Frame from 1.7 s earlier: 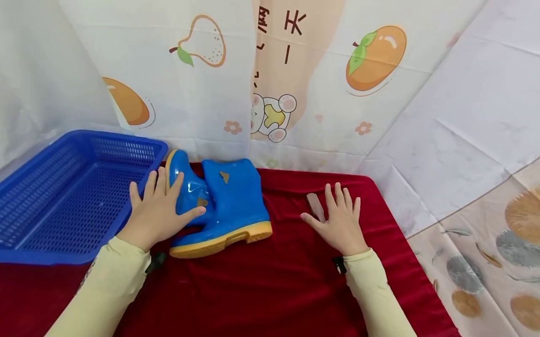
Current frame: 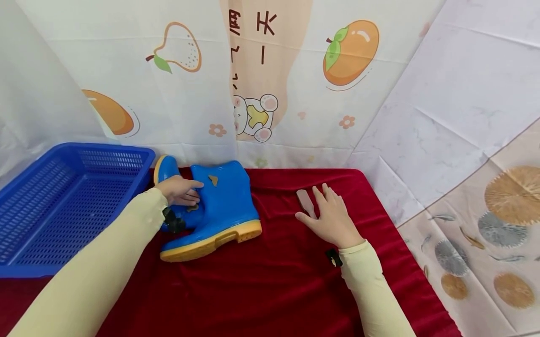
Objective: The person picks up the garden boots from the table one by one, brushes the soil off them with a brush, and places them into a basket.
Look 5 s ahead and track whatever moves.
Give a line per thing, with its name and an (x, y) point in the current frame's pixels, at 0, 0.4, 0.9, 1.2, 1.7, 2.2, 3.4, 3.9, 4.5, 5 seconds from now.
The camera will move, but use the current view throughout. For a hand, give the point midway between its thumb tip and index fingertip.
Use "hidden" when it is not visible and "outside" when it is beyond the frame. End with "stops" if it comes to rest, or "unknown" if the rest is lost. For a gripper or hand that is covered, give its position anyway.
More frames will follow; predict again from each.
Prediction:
blue rubber boot with yellow sole: (222, 212) (222, 212) (223, 211) (223, 210) (226, 208) (236, 204) (249, 195) (250, 196) (250, 195) (245, 192)
pinkish-brown hand brush: (309, 208) (309, 208) (309, 208) (309, 208) (309, 208) (309, 208) (310, 209) (313, 199) (321, 162) (295, 162)
brown clump of soil: (213, 180) (214, 177) (216, 175) (215, 175) (220, 171) (233, 173) (252, 175) (252, 176) (252, 175) (245, 168)
left hand: (193, 186) (199, 184) (206, 179) (207, 180) (210, 174) (219, 172) (235, 180) (236, 182) (235, 181) (230, 176)
right hand: (305, 202) (305, 204) (304, 204) (306, 204) (306, 206) (306, 208) (313, 229) (320, 210) (315, 180) (298, 173)

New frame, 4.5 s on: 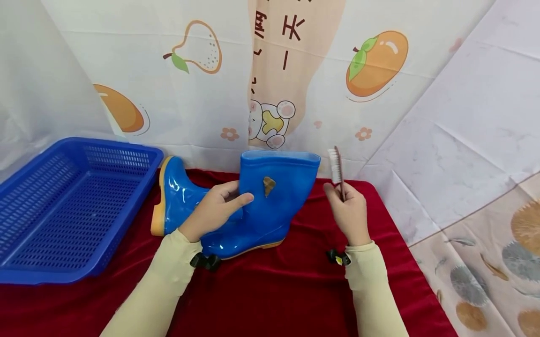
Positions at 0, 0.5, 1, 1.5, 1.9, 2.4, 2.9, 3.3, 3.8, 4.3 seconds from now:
pinkish-brown hand brush: (338, 174) (313, 173) (287, 187) (289, 186) (289, 182) (290, 182) (290, 185) (293, 186) (288, 188) (288, 190)
brown clump of soil: (268, 185) (262, 178) (265, 185) (269, 186) (272, 185) (272, 185) (271, 185) (268, 182) (268, 176) (267, 170)
right hand: (333, 193) (318, 186) (295, 196) (296, 195) (299, 193) (297, 193) (298, 193) (300, 194) (297, 196) (295, 197)

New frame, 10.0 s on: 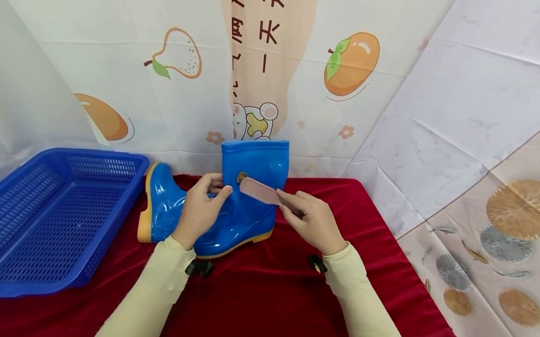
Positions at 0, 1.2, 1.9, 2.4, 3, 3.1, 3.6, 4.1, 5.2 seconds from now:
pinkish-brown hand brush: (267, 195) (262, 196) (272, 191) (264, 193) (258, 198) (259, 198) (264, 202) (261, 199) (278, 200)
brown clump of soil: (241, 178) (239, 177) (246, 177) (239, 175) (239, 179) (239, 179) hidden hidden (259, 185)

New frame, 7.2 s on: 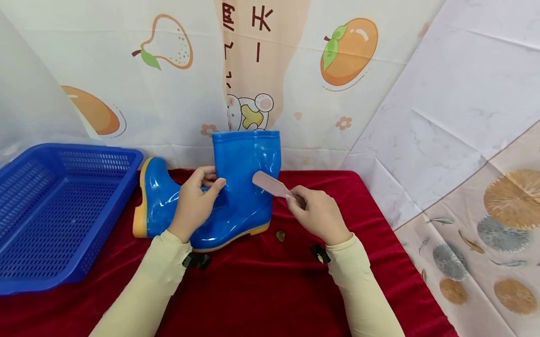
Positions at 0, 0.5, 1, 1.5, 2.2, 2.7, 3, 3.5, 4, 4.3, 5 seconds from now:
blue rubber boot with yellow sole: (240, 192) (241, 192) (245, 195) (246, 196) (248, 197) (260, 192) (274, 179) (267, 187) (272, 189) (271, 189) (258, 174)
pinkish-brown hand brush: (278, 188) (275, 190) (296, 165) (292, 166) (305, 163) (333, 152) (336, 150) (321, 156) (302, 154) (295, 153) (305, 164)
left hand: (218, 174) (219, 175) (224, 178) (225, 180) (226, 187) (235, 184) (242, 165) (239, 170) (241, 178) (242, 185) (236, 162)
right hand: (285, 202) (282, 203) (302, 191) (298, 189) (310, 185) (332, 176) (336, 175) (322, 177) (319, 187) (316, 189) (307, 182)

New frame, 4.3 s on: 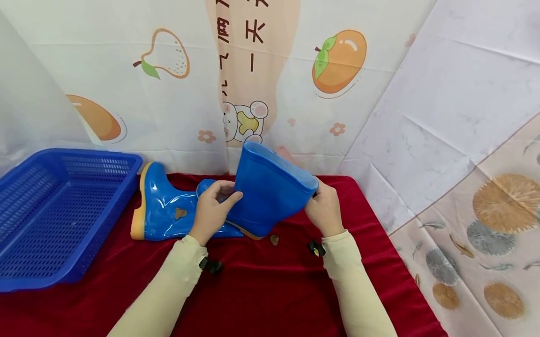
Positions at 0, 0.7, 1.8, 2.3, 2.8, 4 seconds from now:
blue rubber boot with yellow sole: (263, 192) (251, 177) (250, 177) (246, 179) (239, 202) (225, 186)
pinkish-brown hand brush: (287, 157) (296, 168) (284, 185) (290, 168) (275, 179) (273, 180)
left hand: (235, 188) (230, 166) (257, 199) (235, 160) (213, 173) (209, 176)
right hand: (307, 192) (299, 186) (281, 195) (291, 187) (278, 194) (276, 193)

